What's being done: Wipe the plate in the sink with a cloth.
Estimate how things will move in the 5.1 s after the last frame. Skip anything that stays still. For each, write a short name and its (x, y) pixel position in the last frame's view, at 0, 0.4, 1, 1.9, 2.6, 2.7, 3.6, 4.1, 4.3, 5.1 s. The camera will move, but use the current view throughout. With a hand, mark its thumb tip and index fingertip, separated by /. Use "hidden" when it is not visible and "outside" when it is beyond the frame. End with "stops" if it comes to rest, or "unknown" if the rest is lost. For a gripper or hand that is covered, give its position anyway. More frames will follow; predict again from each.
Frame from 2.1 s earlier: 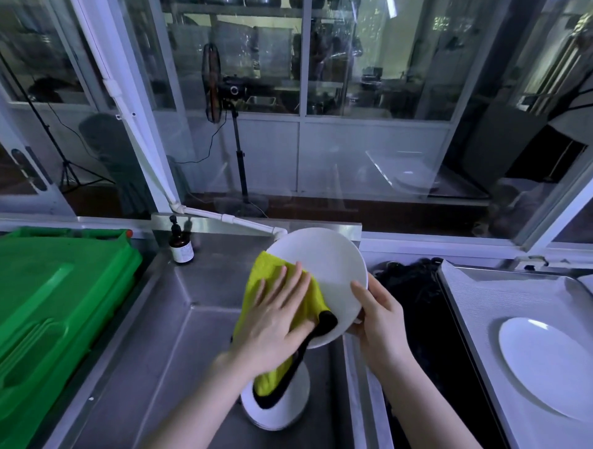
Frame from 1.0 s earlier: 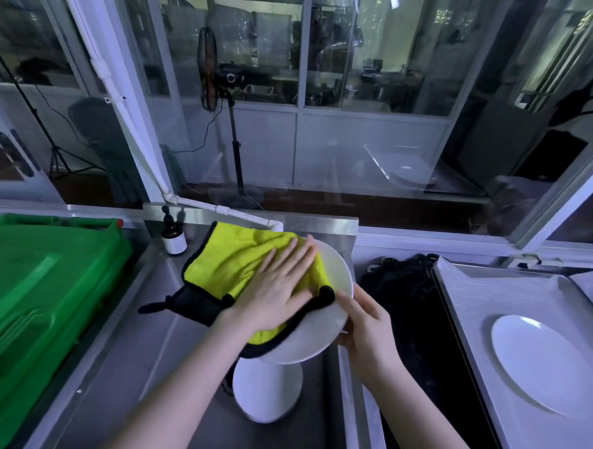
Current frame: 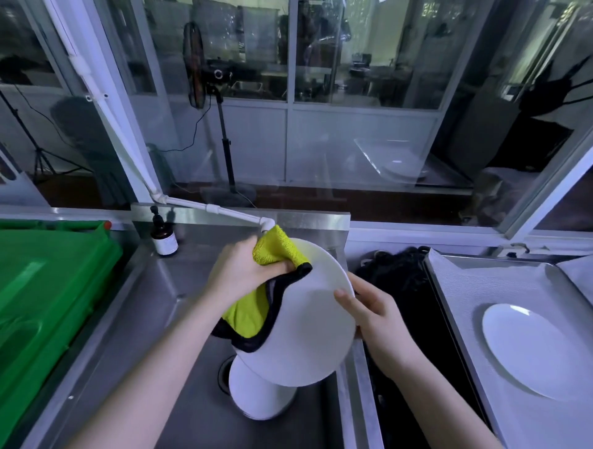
yellow and black cloth: (260, 292) (261, 304) (249, 307) (249, 316) (257, 326) (263, 332) (237, 324) (254, 326) (236, 317) (237, 332)
white plate: (295, 313) (311, 320) (303, 323) (299, 296) (292, 289) (292, 289) (299, 326) (279, 279) (294, 305) (288, 306)
left hand: (297, 265)/(272, 251) (303, 283)/(278, 281) (289, 286)/(276, 282) (263, 264)/(260, 275) (252, 274)/(252, 279) (253, 280)/(255, 289) (271, 291)/(263, 287) (238, 278)/(242, 283) (260, 274)/(250, 281) (252, 280)/(247, 285)
right hand: (336, 287)/(324, 269) (322, 267)/(312, 258) (310, 267)/(299, 256) (329, 243)/(351, 267) (337, 251)/(353, 281) (339, 261)/(346, 291) (308, 264)/(342, 283) (328, 250)/(333, 279) (305, 256)/(313, 257) (315, 265)/(316, 270)

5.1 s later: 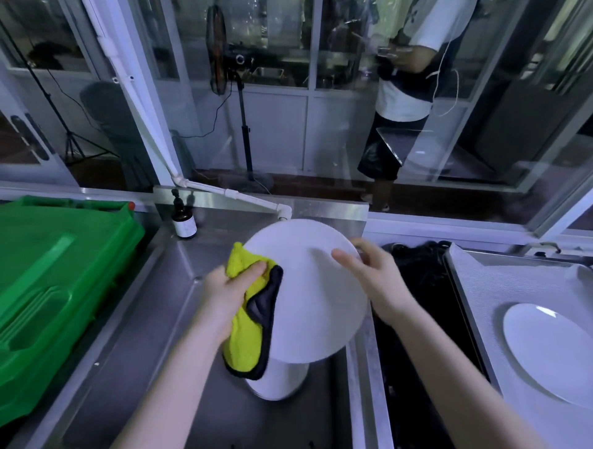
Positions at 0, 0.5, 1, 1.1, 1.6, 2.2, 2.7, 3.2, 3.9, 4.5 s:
yellow and black cloth: (252, 313) (272, 309) (252, 294) (251, 294) (253, 310) (266, 312) (249, 303) (249, 243) (272, 270) (260, 277)
white plate: (303, 291) (303, 272) (310, 303) (309, 300) (307, 294) (288, 269) (292, 266) (297, 272) (302, 284) (304, 278)
left hand: (268, 263)/(263, 268) (260, 262)/(263, 269) (286, 259)/(271, 265) (279, 255)/(269, 262) (269, 262)/(266, 269) (249, 265)/(250, 275) (245, 248)/(252, 256) (289, 253)/(285, 229) (285, 247)/(279, 207) (275, 277)/(270, 232)
right hand: (332, 251)/(332, 256) (348, 246)/(338, 266) (313, 243)/(327, 256) (321, 238)/(332, 260) (327, 246)/(329, 254) (329, 255)/(328, 254) (314, 299)/(288, 289) (307, 275)/(297, 279) (318, 276)/(306, 277) (332, 270)/(318, 268)

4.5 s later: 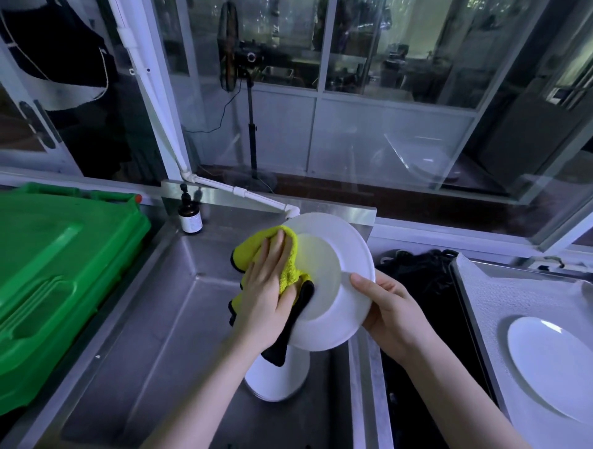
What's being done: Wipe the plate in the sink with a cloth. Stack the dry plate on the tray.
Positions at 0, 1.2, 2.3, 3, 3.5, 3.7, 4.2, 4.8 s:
yellow and black cloth: (273, 278) (290, 290) (298, 297) (301, 294) (256, 324) (253, 335) (255, 335) (385, 359)
white plate: (320, 281) (324, 281) (335, 262) (324, 276) (305, 270) (300, 290) (308, 297) (448, 332)
left hand: (288, 279)/(286, 234) (327, 277)/(322, 235) (304, 296)/(309, 257) (317, 278)/(316, 239) (250, 273)/(250, 259) (256, 261)/(266, 277) (266, 292)/(263, 290) (414, 326)/(409, 320)
right hand: (349, 276)/(333, 272) (352, 276)/(337, 272) (372, 258)/(357, 250) (350, 273)/(336, 272) (320, 291)/(313, 295) (306, 316)/(290, 296) (343, 311)/(361, 278) (521, 353)/(525, 335)

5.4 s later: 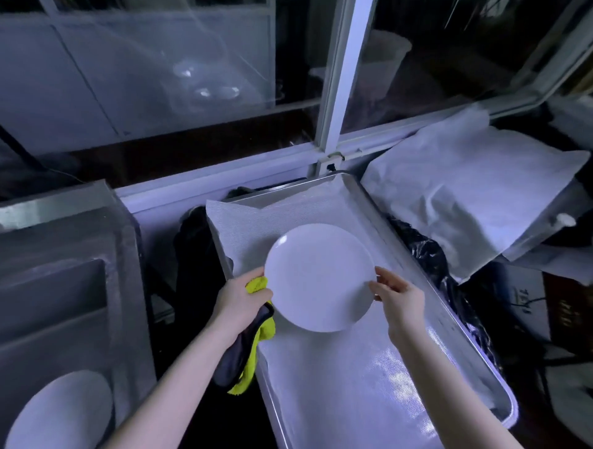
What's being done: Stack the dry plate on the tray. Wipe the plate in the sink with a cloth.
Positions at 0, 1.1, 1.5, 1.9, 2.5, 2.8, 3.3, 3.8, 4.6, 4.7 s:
yellow and black cloth: (248, 338) (253, 347) (169, 369) outside outside outside outside outside outside outside
white plate: (60, 418) (60, 418) (60, 418) (60, 418) (56, 425) (62, 423) (55, 423) outside outside outside
left hand: (269, 291)/(272, 266) (277, 282)/(279, 267) (161, 320)/(159, 304) outside outside outside outside outside outside outside
right hand: (369, 285)/(374, 269) (366, 277)/(370, 267) (222, 296)/(211, 293) (53, 396)/(52, 389) (80, 414)/(99, 385) (93, 411)/(108, 389) (86, 408)/(97, 392) (25, 404)/(24, 398) outside outside

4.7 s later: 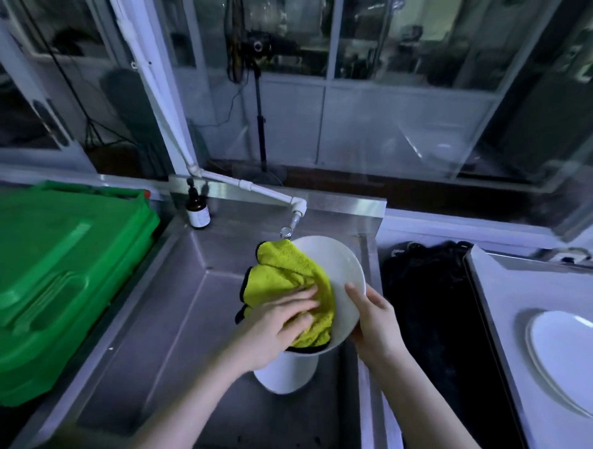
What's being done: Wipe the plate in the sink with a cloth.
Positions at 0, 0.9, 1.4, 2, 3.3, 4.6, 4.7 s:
yellow and black cloth: (289, 292) (329, 303) (317, 280) (308, 272) (317, 280) (303, 295) (303, 300)
white plate: (311, 294) (339, 284) (351, 267) (337, 280) (351, 272) (346, 309) (345, 315)
left hand: (312, 316)/(321, 300) (356, 305)/(358, 271) (348, 299)/(344, 260) (353, 293)/(361, 255) (348, 323)/(342, 277) (344, 267)/(330, 253) (346, 274)/(326, 263)
right hand: (346, 286)/(335, 285) (374, 272)/(361, 277) (387, 252)/(371, 255) (371, 258)/(362, 271) (390, 242)/(375, 250) (355, 256)/(378, 281) (346, 257)/(372, 276)

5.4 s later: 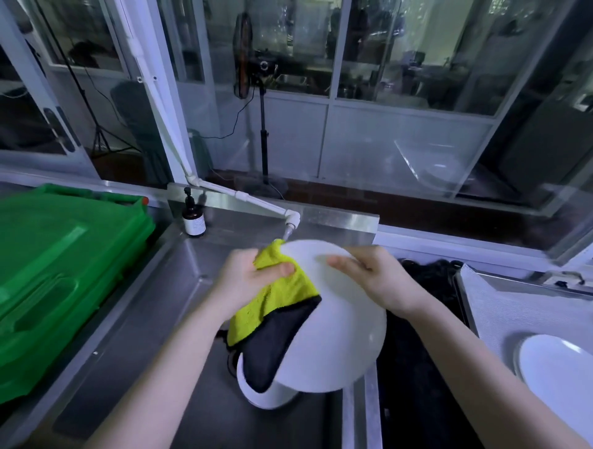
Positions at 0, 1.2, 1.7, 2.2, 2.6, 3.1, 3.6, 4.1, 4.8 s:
yellow and black cloth: (271, 313) (270, 318) (294, 317) (275, 317) (287, 328) (291, 337) (269, 323) (270, 322) (288, 331)
white plate: (320, 316) (320, 296) (304, 280) (320, 323) (317, 303) (307, 297) (314, 331) (314, 299) (302, 293)
left hand: (298, 267)/(283, 268) (282, 271)/(277, 276) (256, 270)/(261, 285) (310, 278)/(306, 278) (282, 274)/(278, 289) (267, 278)/(268, 294) (303, 287)/(295, 288) (280, 274)/(273, 280) (266, 282)/(267, 291)
right hand: (325, 256)/(350, 276) (335, 236)/(363, 256) (361, 253)/(362, 286) (304, 268)/(304, 271) (356, 258)/(376, 288) (348, 251)/(361, 284) (312, 276)/(344, 290) (347, 252)/(368, 281) (347, 265)/(354, 296)

